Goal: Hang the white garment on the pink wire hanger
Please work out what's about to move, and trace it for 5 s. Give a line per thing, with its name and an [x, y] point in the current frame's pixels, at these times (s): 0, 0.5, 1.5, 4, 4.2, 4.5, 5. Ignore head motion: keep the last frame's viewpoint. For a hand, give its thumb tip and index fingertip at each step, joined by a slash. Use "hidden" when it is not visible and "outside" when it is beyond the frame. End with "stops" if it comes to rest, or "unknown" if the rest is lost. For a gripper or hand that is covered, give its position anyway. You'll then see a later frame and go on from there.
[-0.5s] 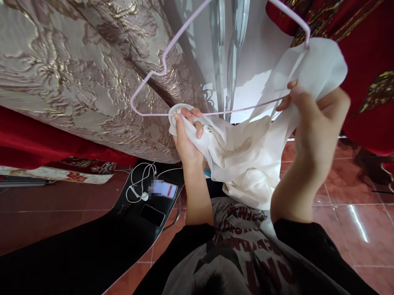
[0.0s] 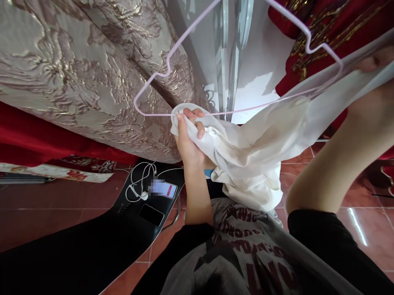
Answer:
white garment: [246, 152] [237, 157] [234, 156] [241, 153] [240, 153] [240, 153] [243, 151]
pink wire hanger: [240, 57] [241, 59] [253, 58] [246, 54] [244, 54] [245, 51] [247, 49]
left hand: [179, 113]/[193, 119] [188, 109]/[197, 118] [163, 88]/[176, 96] [171, 79]/[162, 93] [169, 77]/[163, 92] [174, 80]/[168, 93] [177, 80]/[171, 96]
right hand: outside [244, 101]/[237, 109] [242, 104]/[240, 107] [310, 52]/[337, 37] unknown

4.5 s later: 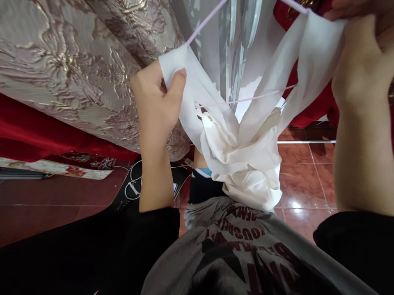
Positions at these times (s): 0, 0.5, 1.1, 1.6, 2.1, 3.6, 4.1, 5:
white garment: [243, 152] [246, 150] [246, 152] [242, 152] hidden [245, 154] [244, 156] [232, 156]
pink wire hanger: [252, 49] [255, 48] [256, 49] [250, 54] [249, 57] [236, 62] [248, 63] [260, 59]
left hand: [180, 77]/[174, 90] [183, 77]/[176, 92] [190, 81]/[184, 92] [181, 89]/[179, 80] unknown
right hand: [347, 35]/[323, 8] [341, 32]/[333, 21] [330, 34]/outside [233, 111]/[223, 105] [228, 118]/[219, 110] unknown

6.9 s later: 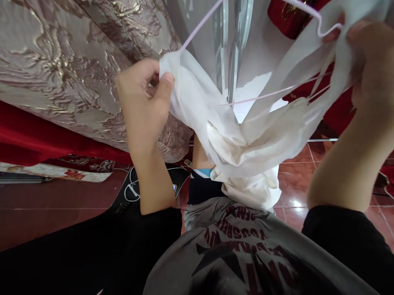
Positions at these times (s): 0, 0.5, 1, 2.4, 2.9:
pink wire hanger: [251, 49] [249, 54] [247, 57] [248, 58] [235, 60]

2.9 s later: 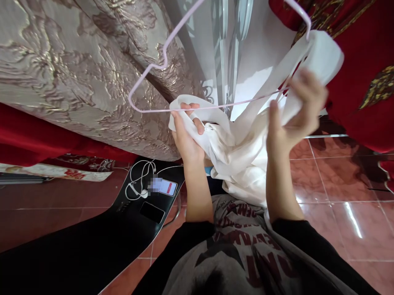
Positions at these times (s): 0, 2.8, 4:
pink wire hanger: [235, 51] [247, 47] [252, 48]
left hand: [171, 106]/[188, 110] [176, 104]/[194, 113] [177, 113]/[187, 109]
right hand: [274, 107]/[283, 88] outside/[355, 83] [256, 89]/[245, 107]

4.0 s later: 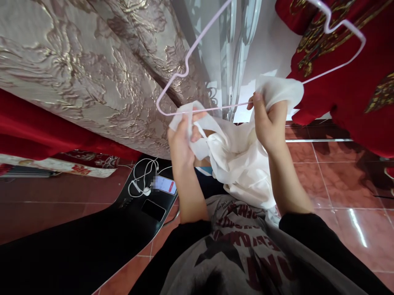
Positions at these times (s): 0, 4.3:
white garment: [239, 156] [254, 145]
pink wire hanger: [259, 53] [248, 42]
left hand: [184, 113]/[194, 110] [174, 63]/[179, 93]

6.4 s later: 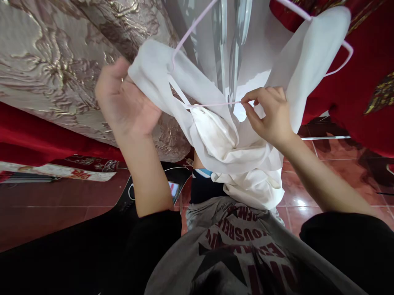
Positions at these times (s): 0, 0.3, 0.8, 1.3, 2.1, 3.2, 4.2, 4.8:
white garment: [241, 154] [241, 154] [240, 151] [244, 152] [249, 151] [239, 152] [235, 154] [236, 152]
pink wire hanger: [249, 51] [242, 51] [221, 54] [236, 57] [237, 54] [243, 55] [257, 57] [257, 52]
left hand: [124, 59]/[143, 49] [151, 115]/[150, 107] [180, 103]/[189, 96] [192, 104]/[198, 104] [194, 100]/[201, 113] [208, 108]/[212, 115] unknown
right hand: [245, 108]/[243, 104] [245, 111]/[239, 107] [263, 113]/[257, 101] [284, 108]/[279, 117] outside [252, 104]/[246, 98] [252, 107]/[254, 108] [247, 103]/[248, 108]

